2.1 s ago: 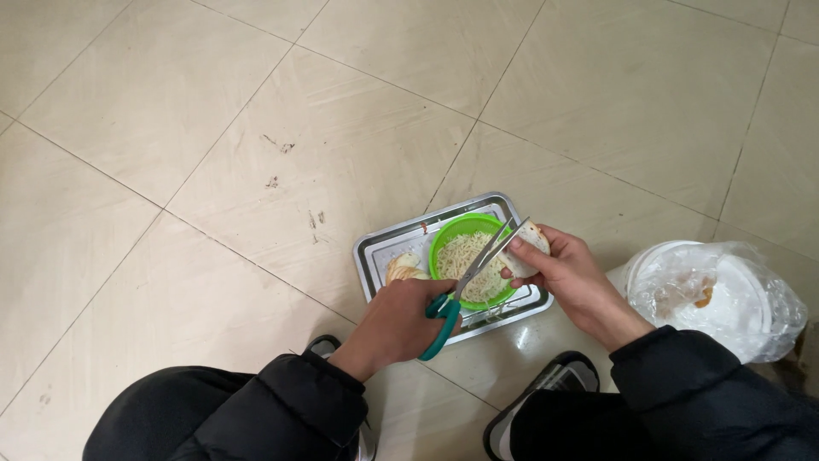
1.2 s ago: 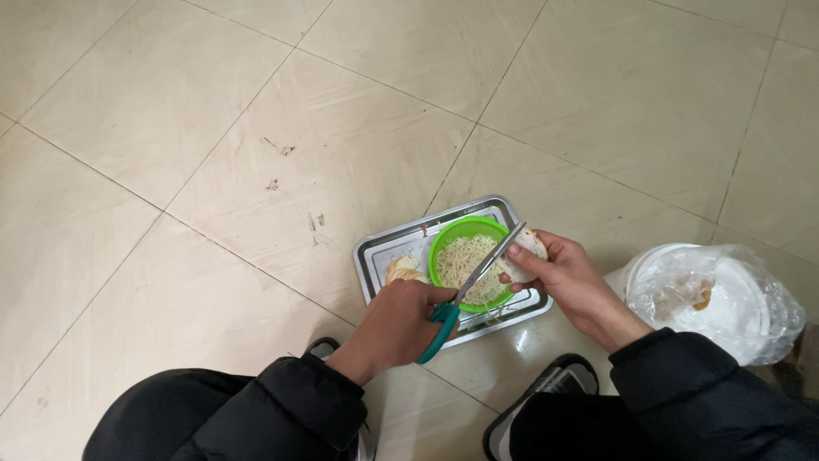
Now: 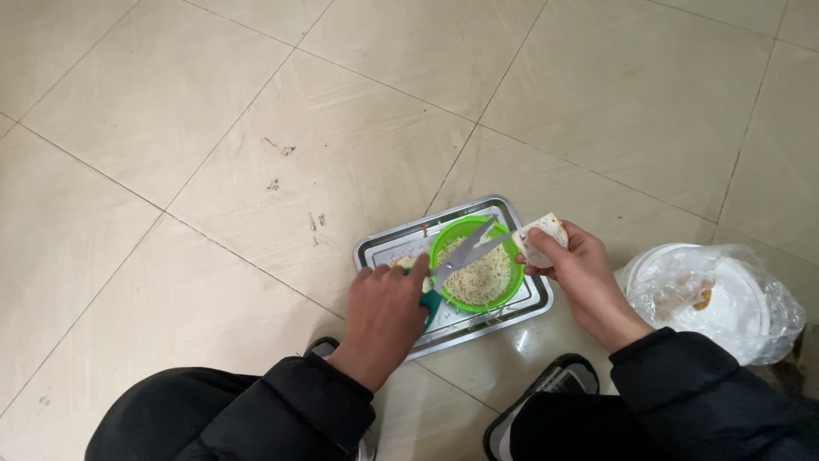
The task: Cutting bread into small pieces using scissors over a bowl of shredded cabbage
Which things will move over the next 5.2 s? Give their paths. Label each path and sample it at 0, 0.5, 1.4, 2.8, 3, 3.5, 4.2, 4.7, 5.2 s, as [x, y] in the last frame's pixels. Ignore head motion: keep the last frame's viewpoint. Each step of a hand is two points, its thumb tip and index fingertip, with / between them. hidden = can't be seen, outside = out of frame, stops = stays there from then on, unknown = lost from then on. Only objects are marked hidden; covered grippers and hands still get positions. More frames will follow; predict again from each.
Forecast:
green-handled scissors: [445, 270] [447, 263] [450, 296] [451, 293] [447, 281] [453, 287] [451, 293] stops
piece of white bread: [540, 238] [545, 236] [513, 252] [541, 230] [539, 231] [544, 228] [517, 246] stops
left hand: [413, 299]/[425, 258] [414, 293]/[424, 246] [453, 332]/[448, 293] [432, 323]/[442, 291] [412, 310]/[422, 259] [432, 323]/[441, 277] [450, 326]/[449, 286] stops
right hand: [532, 233]/[531, 234] [537, 234]/[536, 231] [498, 250]/[495, 249] [531, 234]/[525, 231] [528, 233]/[524, 233] [530, 228]/[531, 225] [505, 242]/[504, 242] stops

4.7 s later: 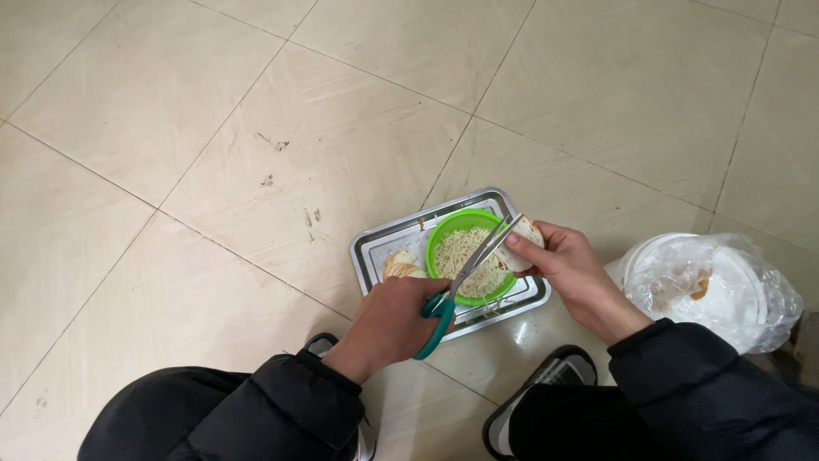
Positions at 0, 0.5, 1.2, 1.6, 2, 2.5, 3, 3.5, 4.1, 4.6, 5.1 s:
right hand: [510, 239]/[508, 240] [510, 238]/[507, 240] [504, 243]/[502, 246] [501, 245]/[502, 251] [509, 237]/[509, 241] [501, 242]/[502, 246] [501, 242]/[502, 246] [499, 248]/[498, 251] [498, 247]/[496, 253] [507, 239]/[506, 240] [505, 239]/[504, 240]

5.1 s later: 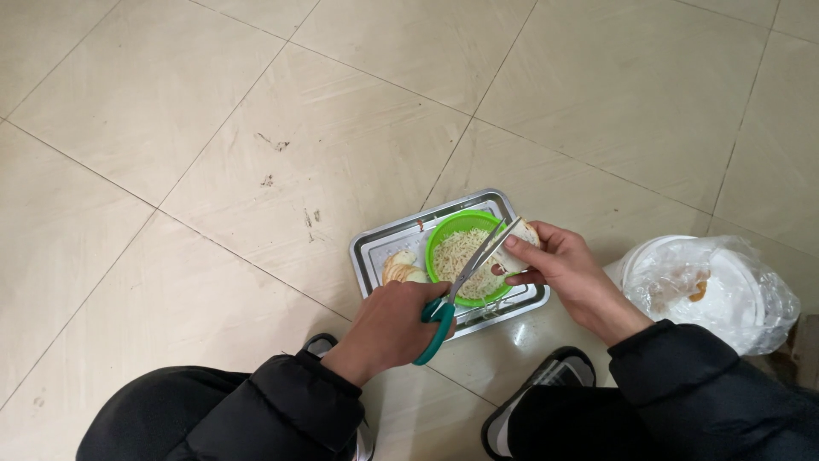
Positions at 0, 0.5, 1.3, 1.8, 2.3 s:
left hand: [455, 331]/[449, 293] [458, 330]/[451, 296] [447, 323]/[450, 318] [452, 325]/[451, 287] [446, 323]/[448, 308]
right hand: [506, 241]/[505, 242] [506, 243]/[505, 244] [503, 256]/[492, 255] [505, 248]/[505, 253] [513, 243]/[503, 241]

